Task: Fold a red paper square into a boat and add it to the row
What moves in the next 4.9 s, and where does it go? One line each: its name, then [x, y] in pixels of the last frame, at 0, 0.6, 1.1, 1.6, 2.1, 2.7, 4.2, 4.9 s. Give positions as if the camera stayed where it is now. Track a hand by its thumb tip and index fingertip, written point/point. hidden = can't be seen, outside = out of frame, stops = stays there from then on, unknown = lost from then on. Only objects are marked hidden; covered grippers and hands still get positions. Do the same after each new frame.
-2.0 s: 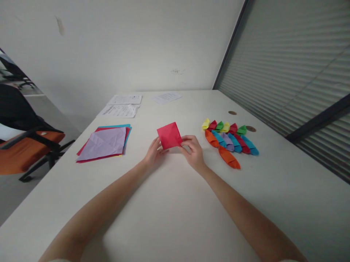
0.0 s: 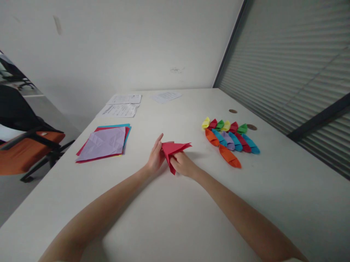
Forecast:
red folded origami paper: [172, 151] [173, 150] [171, 148] [173, 149] [172, 149] [172, 149] [178, 163] [188, 150]
left hand: [162, 140]/[165, 135] [162, 140]/[167, 141] [166, 142]/[167, 142] [166, 142]/[169, 143] [165, 141]/[167, 144] [165, 141]/[167, 144] [177, 152]/[177, 159] [173, 149]/[175, 151]
right hand: [170, 156]/[166, 160] [172, 156]/[169, 157] [182, 139]/[182, 143] [184, 136]/[185, 138] [186, 134]/[187, 136] [187, 134]/[187, 135] [176, 147]/[176, 150] [189, 136]/[192, 137]

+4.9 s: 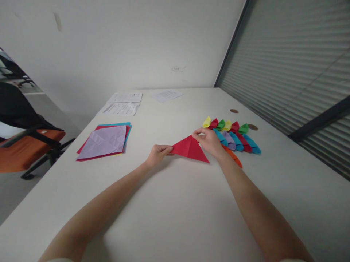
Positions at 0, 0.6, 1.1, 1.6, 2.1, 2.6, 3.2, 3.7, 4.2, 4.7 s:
red folded origami paper: [189, 149] [178, 148] [176, 146] [172, 137] [174, 143] [175, 151] [173, 156] [174, 147] [169, 146] [169, 147]
left hand: [175, 148]/[176, 149] [175, 147]/[173, 145] [172, 146]/[169, 144] [170, 142]/[171, 141] [171, 146]/[171, 147] [172, 145]/[172, 146] [167, 140]/[165, 138] [167, 141]/[167, 142] [164, 140]/[164, 142] [163, 140]/[164, 142]
right hand: [191, 134]/[193, 136] [184, 136]/[186, 138] [183, 137]/[185, 140] [172, 152]/[169, 150] [180, 142]/[179, 140] [176, 147]/[176, 148] [175, 150]/[175, 152] [178, 145]/[181, 150] [179, 146]/[177, 149] [179, 148]/[178, 145]

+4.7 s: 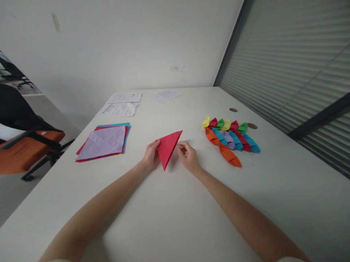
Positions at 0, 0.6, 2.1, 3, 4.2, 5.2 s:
red folded origami paper: [167, 147] [169, 143] [170, 141] [171, 141] [169, 139] [168, 139]
left hand: [162, 140]/[163, 143] [165, 143]/[163, 142] [169, 148]/[165, 143] [168, 146]/[168, 144] [164, 141]/[167, 142] [166, 143]/[166, 138]
right hand: [177, 148]/[176, 145] [177, 148]/[175, 141] [181, 144]/[177, 138] stops

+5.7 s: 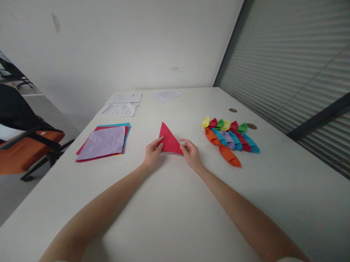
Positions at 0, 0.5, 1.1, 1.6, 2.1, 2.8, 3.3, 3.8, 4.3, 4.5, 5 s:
red folded origami paper: [170, 142] [169, 142] [173, 152] [171, 146] [174, 149] [165, 141] [171, 150] [172, 150] [175, 150] [176, 150] [176, 153]
left hand: [164, 143]/[164, 137] [164, 143]/[159, 135] [170, 147]/[168, 142] [167, 144]/[166, 143] [168, 145]/[168, 145] [162, 144]/[157, 141] [170, 159]/[175, 148] [170, 156]/[172, 155] [174, 160]/[176, 152] [177, 164]/[177, 154] [174, 159]/[173, 161]
right hand: [180, 145]/[178, 140] [179, 145]/[178, 141] [178, 146]/[179, 145] [183, 142]/[188, 137] [180, 145]/[181, 137] [175, 152]/[172, 145] [177, 152]/[173, 152] [176, 156]/[173, 155] [177, 153]/[174, 154] [179, 150]/[177, 151] [180, 153]/[179, 153]

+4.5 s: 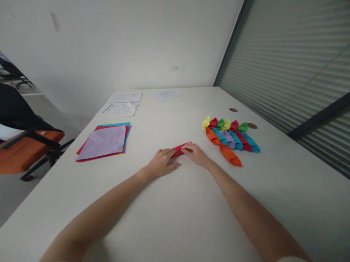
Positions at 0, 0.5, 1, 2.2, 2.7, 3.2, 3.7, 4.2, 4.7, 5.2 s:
left hand: [179, 164]/[179, 154] [175, 159]/[174, 160] [176, 159]/[175, 160] [176, 162]/[177, 160] [176, 162]/[177, 161] [176, 163]/[177, 160] [176, 163]/[177, 160] [178, 164]/[176, 162] [180, 166]/[179, 162] [181, 167]/[182, 159]

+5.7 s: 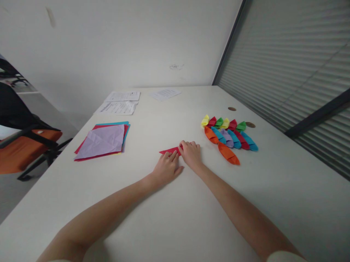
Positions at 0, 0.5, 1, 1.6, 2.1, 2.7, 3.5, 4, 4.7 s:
red folded origami paper: [176, 151] [176, 149] [178, 150] [178, 150] [175, 152] [173, 141] [174, 134] [168, 137] [169, 138]
left hand: [182, 167]/[180, 156] [181, 167]/[179, 156] [180, 167]/[179, 156] [180, 165]/[178, 157] [175, 157]/[173, 151] [173, 139]/[175, 142] [176, 141]/[173, 133] [171, 139]/[173, 133] [170, 139]/[172, 137]
right hand: [179, 147]/[181, 147] [177, 148]/[182, 146] [186, 150]/[193, 141] [184, 149]/[183, 144] [177, 156]/[174, 150] [175, 141]/[175, 142] [179, 139]/[177, 143] [176, 143]/[171, 140] [176, 143]/[171, 139]

